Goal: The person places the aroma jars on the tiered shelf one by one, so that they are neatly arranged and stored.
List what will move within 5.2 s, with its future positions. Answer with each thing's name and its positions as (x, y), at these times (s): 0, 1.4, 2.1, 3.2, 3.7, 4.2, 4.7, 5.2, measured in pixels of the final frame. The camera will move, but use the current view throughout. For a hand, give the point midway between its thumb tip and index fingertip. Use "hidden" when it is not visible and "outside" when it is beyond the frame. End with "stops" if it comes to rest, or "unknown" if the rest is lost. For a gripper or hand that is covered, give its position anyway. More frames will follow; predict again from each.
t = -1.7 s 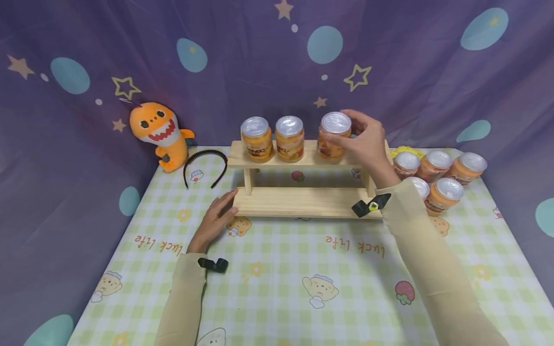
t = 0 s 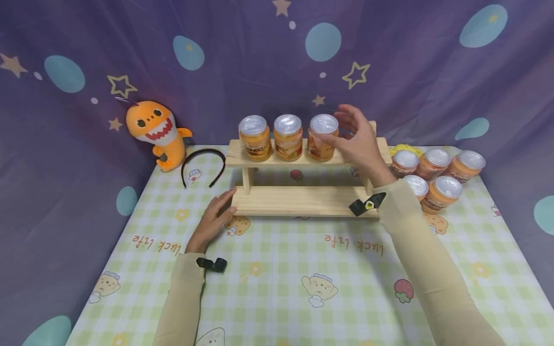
orange aroma jar with silver lid: (441, 194) (441, 194) (441, 194) (441, 195) (441, 194) (441, 194) (447, 193) (459, 183)
right hand: (324, 120) (416, 146) (453, 172) (438, 187) (437, 186) (439, 187) (447, 184) (459, 173)

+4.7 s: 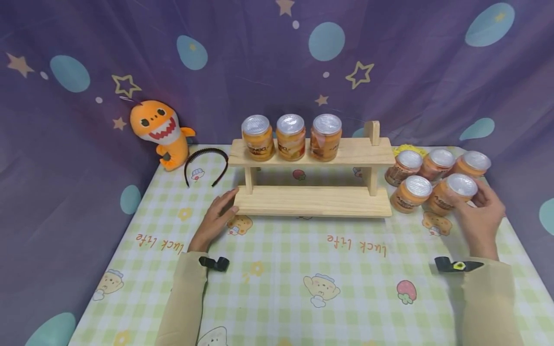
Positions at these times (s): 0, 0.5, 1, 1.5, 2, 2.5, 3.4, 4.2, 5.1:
orange aroma jar with silver lid: (452, 194) (464, 183) (462, 166) (440, 153) (416, 141) (391, 136) (363, 136) stops
right hand: (451, 185) (463, 174) (461, 157) (441, 140) (413, 129) (387, 122) (356, 123) (362, 122) (417, 136)

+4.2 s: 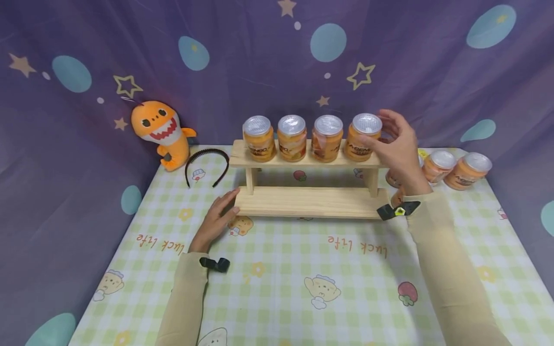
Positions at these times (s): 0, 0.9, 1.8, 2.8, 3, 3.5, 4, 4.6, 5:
orange aroma jar with silver lid: (398, 199) (398, 199) (398, 199) (413, 195) (414, 195) (414, 196) (415, 196) (419, 191) (413, 191)
right hand: (363, 123) (419, 137) (422, 175) (411, 188) (411, 188) (410, 188) (412, 188) (417, 182) (410, 181)

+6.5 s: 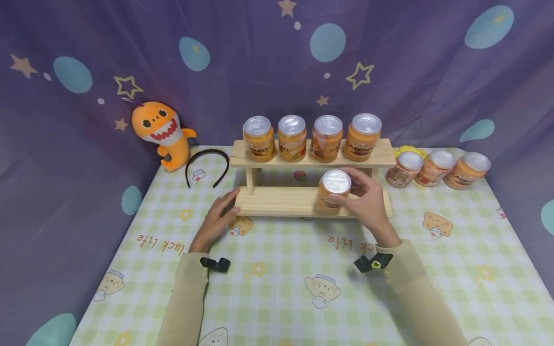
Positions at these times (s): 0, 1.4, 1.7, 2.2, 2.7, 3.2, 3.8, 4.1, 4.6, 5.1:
orange aroma jar with silver lid: (333, 191) (289, 192) (279, 192) (267, 192) (260, 193) stops
right hand: (329, 183) (282, 185) (272, 185) (259, 186) (252, 186) (251, 188) (264, 186) (279, 184) (317, 185) (360, 183)

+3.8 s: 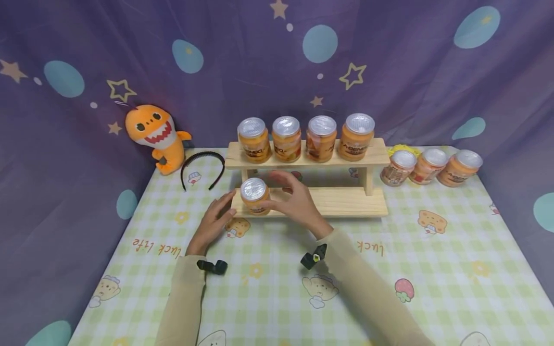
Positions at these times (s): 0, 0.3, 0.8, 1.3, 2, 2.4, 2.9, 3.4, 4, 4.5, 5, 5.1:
right hand: (259, 187) (274, 185) (312, 186) (355, 182) (430, 173) (457, 170) (471, 165) (470, 163) (464, 158) (460, 158) stops

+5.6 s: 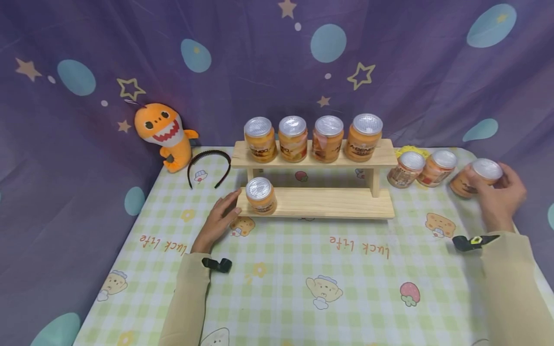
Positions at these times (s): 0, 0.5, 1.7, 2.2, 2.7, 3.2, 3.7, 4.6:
orange aroma jar with silver lid: (476, 178) (480, 181) (456, 179) (433, 178) (404, 180) (372, 182) (343, 186) (303, 194)
right hand: (474, 168) (478, 171) (455, 170) (432, 170) (402, 171) (370, 174) (338, 178) (296, 189)

